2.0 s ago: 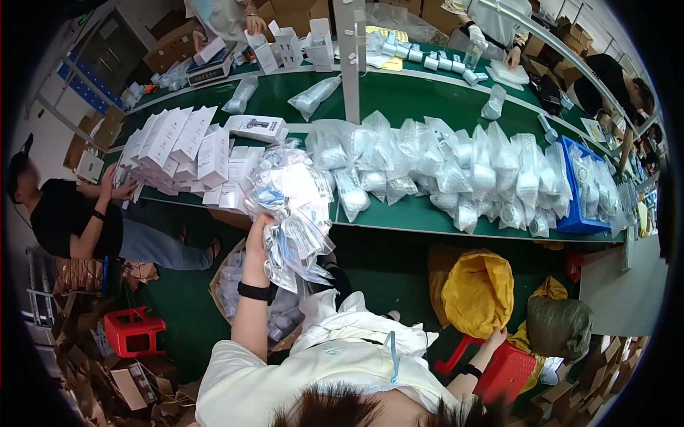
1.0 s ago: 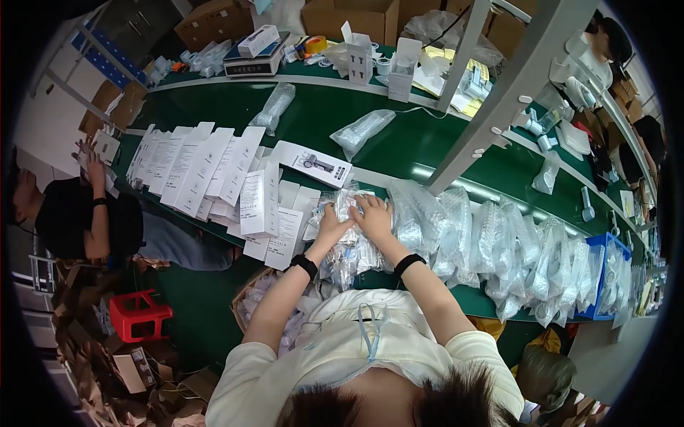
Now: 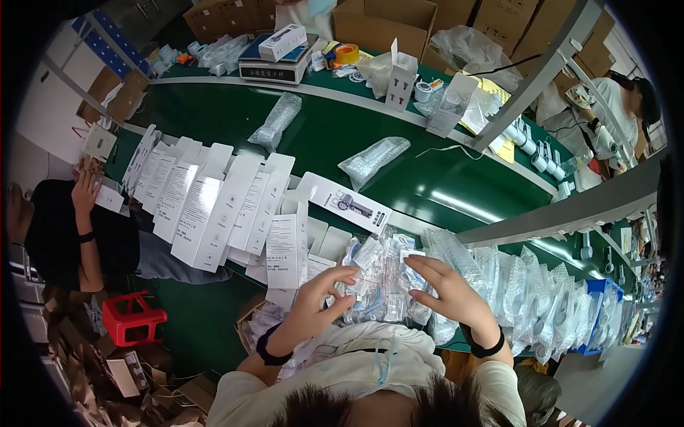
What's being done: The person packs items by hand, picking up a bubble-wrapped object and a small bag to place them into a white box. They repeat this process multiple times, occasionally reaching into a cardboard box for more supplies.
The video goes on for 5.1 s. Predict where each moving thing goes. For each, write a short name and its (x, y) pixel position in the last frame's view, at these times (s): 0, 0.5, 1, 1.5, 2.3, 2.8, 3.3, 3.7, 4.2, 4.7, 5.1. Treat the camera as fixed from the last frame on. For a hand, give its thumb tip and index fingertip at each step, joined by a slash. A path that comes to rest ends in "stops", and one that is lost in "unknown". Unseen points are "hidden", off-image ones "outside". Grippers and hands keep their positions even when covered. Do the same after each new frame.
bubble-wrapped handheld fan: (373, 161) (373, 161) (373, 161) (373, 161) (373, 161) (373, 161) (296, 125) (361, 80) (367, 196) (348, 235) (358, 252)
white product box: (348, 205) (348, 205) (348, 205) (348, 205) (348, 205) (348, 205) (348, 205) (339, 200) (392, 175) (396, 179) (395, 183)
left hand: (350, 296)/(352, 270) (101, 224)/(100, 213) unknown
right hand: (415, 291)/(411, 259) (594, 383)/(600, 376) unknown

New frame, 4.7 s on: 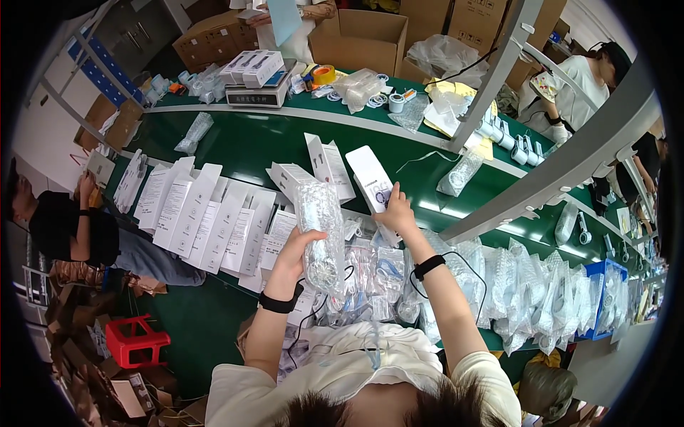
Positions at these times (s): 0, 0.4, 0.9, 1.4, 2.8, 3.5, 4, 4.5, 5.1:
bubble-wrapped handheld fan: (322, 235) (335, 252) (343, 259) (342, 263) (371, 259) (328, 229) (299, 210) (306, 214) (393, 274)
white product box: (374, 187) (373, 191) (371, 190) (387, 196) (350, 164) stops
white product box: (329, 168) (329, 168) (329, 168) (329, 168) (283, 145) (323, 230) stops
white product box: (289, 179) (289, 179) (289, 179) (289, 179) (289, 179) (289, 179) (229, 167) (241, 149) (318, 190)
left hand: (324, 235)/(325, 218) (338, 247)/(339, 232) (346, 257)/(347, 237) (346, 260)/(347, 242) (280, 178)/(271, 134) (208, 196)/(218, 160) (258, 170)/(243, 159) (251, 150)/(250, 145) (318, 252)/(327, 236)
right hand: (375, 220)/(398, 183) (373, 223)/(397, 188) (373, 221)/(398, 188) (377, 217)/(401, 193) (369, 265)/(362, 247) (334, 245)/(328, 213) (310, 231)/(315, 212) (314, 235)/(320, 214) (389, 297)/(389, 269)

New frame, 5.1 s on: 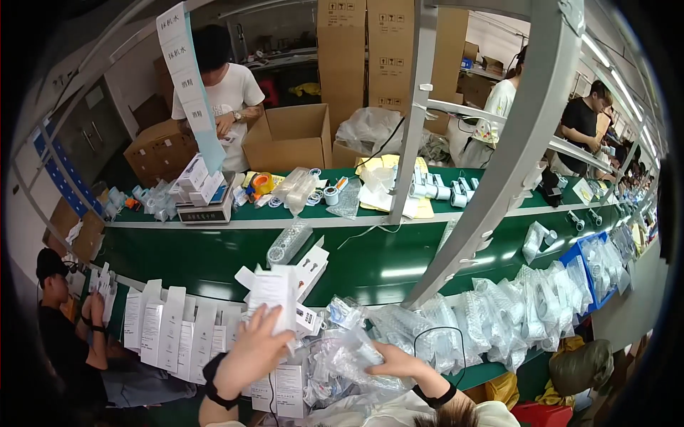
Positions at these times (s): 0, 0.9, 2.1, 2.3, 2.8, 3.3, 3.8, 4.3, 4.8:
bubble-wrapped handheld fan: (361, 354) (364, 313) (335, 321) (335, 302) (316, 314) (316, 319) (420, 384) (425, 365) (416, 352)
white product box: (308, 271) (308, 271) (297, 300) (302, 310) (297, 299) stops
white product box: (273, 302) (331, 361) stops
bubble-wrapped handheld fan: (289, 242) (289, 242) (289, 242) (289, 242) (289, 242) (233, 237) (268, 271) (399, 380) (384, 372)
left hand: (288, 354)/(292, 338) (264, 280)/(252, 270) (293, 305)/(307, 292) (300, 313)/(308, 305) (250, 251)/(243, 236) (229, 260)/(221, 251) (239, 277)/(234, 262) (391, 402)/(394, 387) (379, 378)/(381, 375)
right hand: (367, 373)/(360, 350) (363, 313)/(359, 303) (336, 317)/(332, 317) (335, 306)/(323, 304) (315, 314)/(303, 297) (318, 318)/(304, 305) (438, 384)/(405, 370) (430, 358)/(416, 350) (420, 354)/(413, 349)

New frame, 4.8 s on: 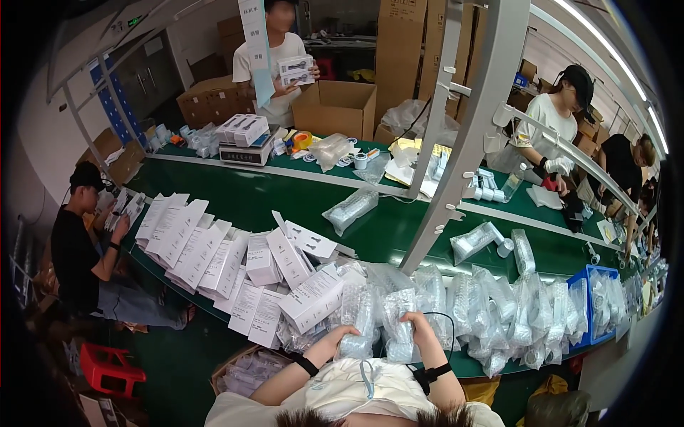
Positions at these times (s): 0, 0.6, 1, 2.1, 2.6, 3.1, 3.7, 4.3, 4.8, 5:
bubble-wrapped handheld fan: (399, 318) (412, 316) (401, 282) (362, 229) (312, 242) (307, 286) (303, 278) hidden hidden hidden
white product box: (315, 297) (315, 297) (319, 298) (315, 275) (302, 279) (303, 273) (295, 257) (289, 250) (295, 134) (303, 141)
bubble-wrapped handheld fan: (360, 318) (360, 289) (353, 289) stops
bubble-wrapped handheld fan: (352, 209) (352, 209) (352, 209) (352, 209) (352, 209) (352, 209) (352, 209) (352, 209) (352, 209) (262, 187)
small clear accessory bag: hidden hidden hidden hidden hidden (345, 261) (343, 228) (293, 255) (322, 135) (317, 141)
left hand: (355, 334)/(359, 333) (349, 311)/(339, 290) (331, 288)/(335, 266) (327, 288)/(302, 261) (323, 295)/(294, 269) (310, 304)/(290, 275) (300, 282)/(294, 277) (291, 271)/(287, 270) (230, 147)/(228, 142) (249, 173)/(244, 169)
right hand: (402, 320)/(397, 314) (417, 317)/(409, 297) (413, 266)/(405, 259) (356, 226)/(397, 219) (318, 261)/(328, 232) (353, 261)/(359, 257) (361, 254)/(363, 237) (309, 300)/(295, 282) (321, 185)/(345, 161) (316, 171)/(342, 150)

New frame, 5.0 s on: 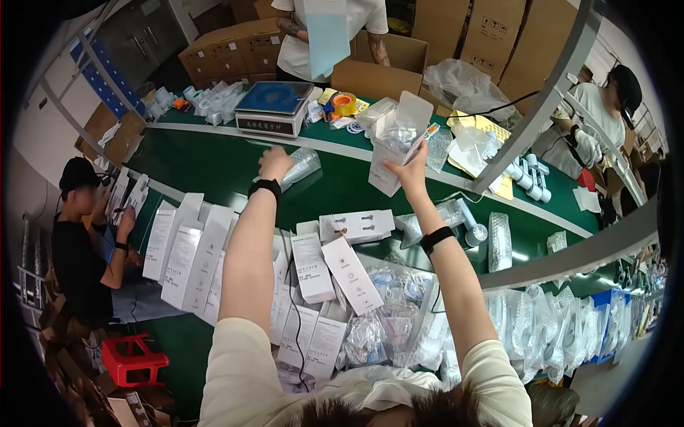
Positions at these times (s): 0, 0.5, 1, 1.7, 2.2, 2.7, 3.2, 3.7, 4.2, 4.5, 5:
white product box: (356, 225) (356, 225) (356, 225) (333, 196) (414, 270) (404, 315) (392, 321) (385, 309) (367, 319) stops
white product box: (397, 147) (359, 149) stops
bubble-wrapped handheld fan: (296, 168) (282, 171) (384, 227) (451, 253) (457, 317) (479, 338) (476, 306) (460, 347) (383, 345) (376, 345) (373, 338)
small clear accessory bag: (400, 136) (366, 147) (366, 147) hidden hidden hidden hidden hidden hidden hidden hidden
small clear accessory bag: hidden hidden hidden hidden hidden hidden hidden hidden (394, 308) (390, 313) (371, 318)
left hand: (282, 157)/(274, 149) (281, 188)/(271, 179) (359, 221)/(342, 224) (346, 205)/(358, 179) (394, 304)/(411, 256) (403, 335)/(396, 303) (401, 332)/(378, 311) (397, 318)/(372, 309) (366, 328)/(341, 310) (356, 329)/(353, 317) (343, 315)/(340, 311)
right hand: (382, 163)/(415, 137) (370, 191)/(396, 166) (389, 209)/(376, 208) (457, 237)/(450, 228) (447, 295)/(442, 264) (489, 308)/(481, 287) (482, 276)/(499, 269) (424, 292)/(447, 268) (397, 319)/(398, 309) (397, 324)/(396, 316) (374, 338)/(371, 333)

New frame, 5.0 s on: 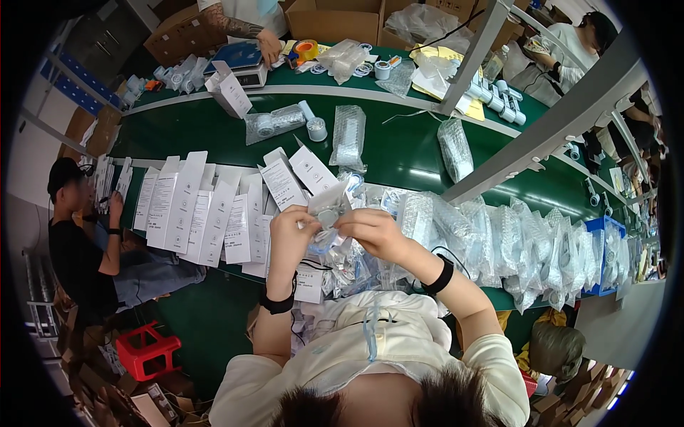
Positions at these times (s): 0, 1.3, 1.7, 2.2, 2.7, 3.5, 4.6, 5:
white product box: (329, 210) (353, 91) (304, 94) stops
bubble-wrapped handheld fan: (328, 216) (349, 79) (331, 79) (331, 79) (331, 79) (331, 79) hidden hidden
bubble-wrapped handheld fan: (275, 123) (251, 127) (235, 114) (328, 156) (360, 197) (372, 199) (540, 237) (516, 241)
bubble-wrapped handheld fan: (454, 149) (454, 149) (381, 115) (335, 120) (382, 146) (405, 162) (586, 262) (572, 260)
bubble-wrapped handheld fan: (348, 137) (348, 137) (348, 137) (348, 137) (348, 137) (266, 142) (471, 253) (466, 230)
left hand: (316, 226)/(313, 222) (244, 132)/(242, 115) (238, 114)/(232, 114) (320, 168)/(334, 160) (321, 159)/(318, 153) (275, 146)/(260, 125) (476, 267)/(479, 239) (500, 248)/(493, 224)
right hand: (345, 239)/(340, 233) (380, 148)/(397, 114) (413, 154)/(430, 142) (375, 147)/(344, 148) (390, 167)/(369, 165) (422, 181)/(402, 175) (549, 237)/(548, 230) (515, 237)/(529, 231)

